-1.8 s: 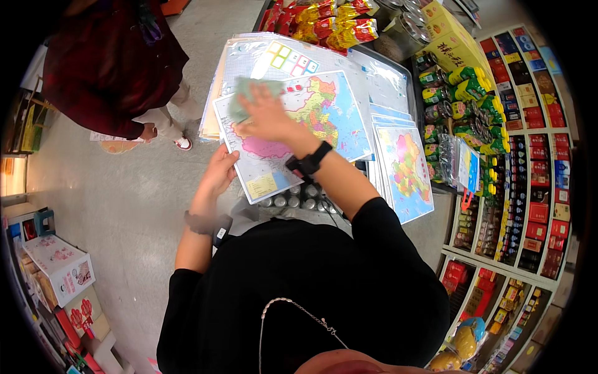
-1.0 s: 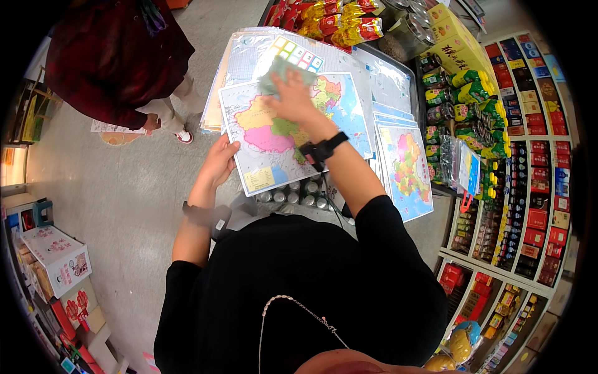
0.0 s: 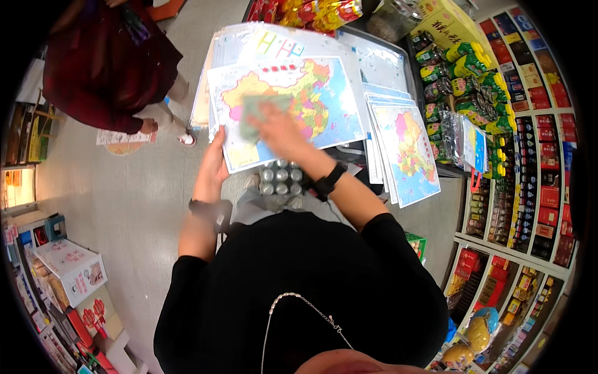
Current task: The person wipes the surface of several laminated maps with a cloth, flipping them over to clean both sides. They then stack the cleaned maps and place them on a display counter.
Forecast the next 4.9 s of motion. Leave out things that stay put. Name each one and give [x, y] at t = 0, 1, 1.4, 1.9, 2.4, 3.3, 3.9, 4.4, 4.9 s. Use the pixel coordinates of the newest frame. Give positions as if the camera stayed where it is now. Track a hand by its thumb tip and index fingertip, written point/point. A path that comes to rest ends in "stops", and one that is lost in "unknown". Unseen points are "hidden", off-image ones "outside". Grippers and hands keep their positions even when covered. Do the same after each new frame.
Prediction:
green cleaning cloth: [262, 114] [285, 117] [286, 113] [241, 84] [266, 63] [258, 124] [240, 121] [227, 105] [247, 89]
laminated map of China: [286, 110] [283, 97] [282, 95] [290, 107] [301, 120] [300, 119] [369, 111] [410, 151] [404, 149]
left hand: [221, 127]/[236, 121] [218, 107]/[209, 95] [287, 132]/[284, 100] [259, 101]/[246, 77] [278, 87]/[273, 60] [239, 136]/[259, 120] [224, 138]/[239, 114] [216, 117]/[215, 99] [231, 95]/[242, 76]
right hand: [265, 134]/[250, 119] [311, 124]/[312, 103] [348, 122]/[355, 120] [349, 140]/[350, 139] [347, 163]/[344, 155] [351, 155]/[344, 148] [401, 171]/[398, 161] [412, 197]/[412, 191] [404, 192]/[398, 188]

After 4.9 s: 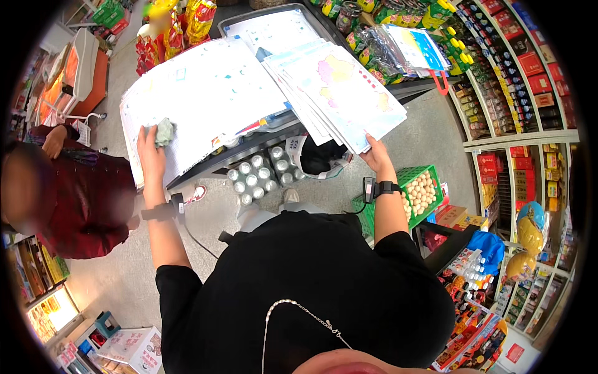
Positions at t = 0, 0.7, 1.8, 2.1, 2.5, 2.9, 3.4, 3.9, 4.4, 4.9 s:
laminated map of China: [346, 92] [336, 86] [350, 110] [354, 112] [383, 125] [381, 118] [363, 94] [361, 97] [353, 97] [355, 96]
stack of laminated maps: [341, 94] [329, 88] [349, 111] [353, 113] [381, 120] [385, 111] [366, 88] [364, 89] [356, 89] [358, 89]
left hand: [156, 146]/[154, 125] [167, 143]/[160, 122] [188, 122]/[174, 97] [264, 100]/[259, 75] [317, 97]/[302, 76] [324, 92]/[317, 77] [305, 81]/[296, 60] [313, 77]/[301, 58] [298, 69]/[288, 56] [283, 42]/[289, 42]
right hand: [368, 133]/[364, 132] [351, 118]/[340, 116] [370, 149]/[365, 146] [372, 152]/[367, 149] [396, 179]/[393, 173] [403, 177]/[407, 167] [396, 135]/[403, 125] [398, 134]/[403, 123] [393, 132]/[399, 121] [393, 133]/[397, 125]

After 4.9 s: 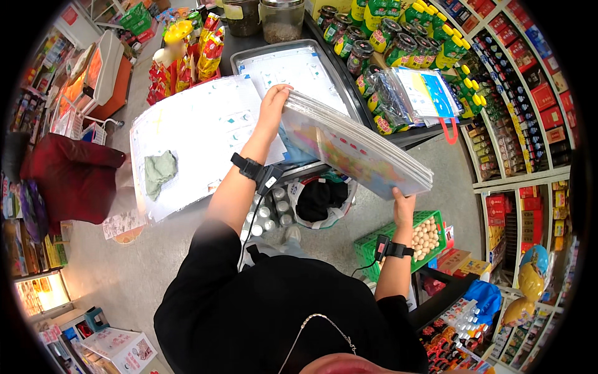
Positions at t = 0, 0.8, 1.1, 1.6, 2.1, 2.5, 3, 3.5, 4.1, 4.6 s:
laminated map of China: [355, 150] [355, 148] [357, 153] [385, 146] [269, 175] [171, 233] [140, 249] [115, 196] [121, 111] [128, 62]
stack of laminated maps: [355, 147] [355, 146] [357, 151] [385, 146] [269, 175] [171, 233] [140, 249] [115, 196] [121, 111] [128, 62]
left hand: [285, 90]/[292, 88] [286, 81]/[307, 88] [304, 127]/[302, 110] [327, 136]/[313, 112] [189, 205]/[183, 196] [123, 279]/[131, 272] [111, 287]/[120, 289] [82, 226]/[88, 228] [86, 124]/[90, 129] [95, 66]/[98, 70]
right hand: [392, 189]/[398, 179] [390, 185]/[395, 180] [390, 189]/[395, 179] [422, 193]/[430, 183] [332, 190]/[337, 169] [160, 230]/[166, 213] [116, 229]/[123, 223] [98, 169]/[105, 167] [117, 84]/[123, 85] [132, 36]/[136, 41]

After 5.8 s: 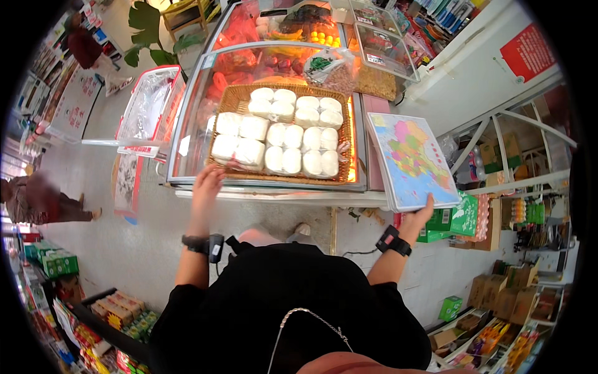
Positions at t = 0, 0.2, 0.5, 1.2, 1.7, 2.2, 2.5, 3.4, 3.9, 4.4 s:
laminated map of China: [413, 159] [396, 149] [385, 146] [390, 145] [395, 152] [395, 152] hidden hidden hidden hidden
stack of laminated maps: [413, 159] [396, 149] [385, 146] [390, 145] [395, 152] [395, 152] hidden hidden hidden hidden
wicker tray of steamed buns: [279, 132] [279, 132] [279, 132] [277, 138] [284, 141] [303, 132] [362, 144] [386, 146] stops
left hand: [213, 173]/[215, 166] [197, 190]/[196, 183] [199, 187]/[198, 180] [204, 160]/[200, 156] [215, 159]/[216, 154] [215, 160]/[215, 150] [278, 138]/[278, 133] [261, 175]/[250, 166] outside outside
right hand: [431, 195]/[428, 189] [418, 180]/[415, 176] [399, 182]/[397, 178] [396, 170]/[400, 188] [347, 153]/[347, 158] [373, 159]/[373, 161] [423, 189]/[420, 188] [447, 157]/[451, 153] [347, 115]/[340, 108] [206, 214]/[198, 208]

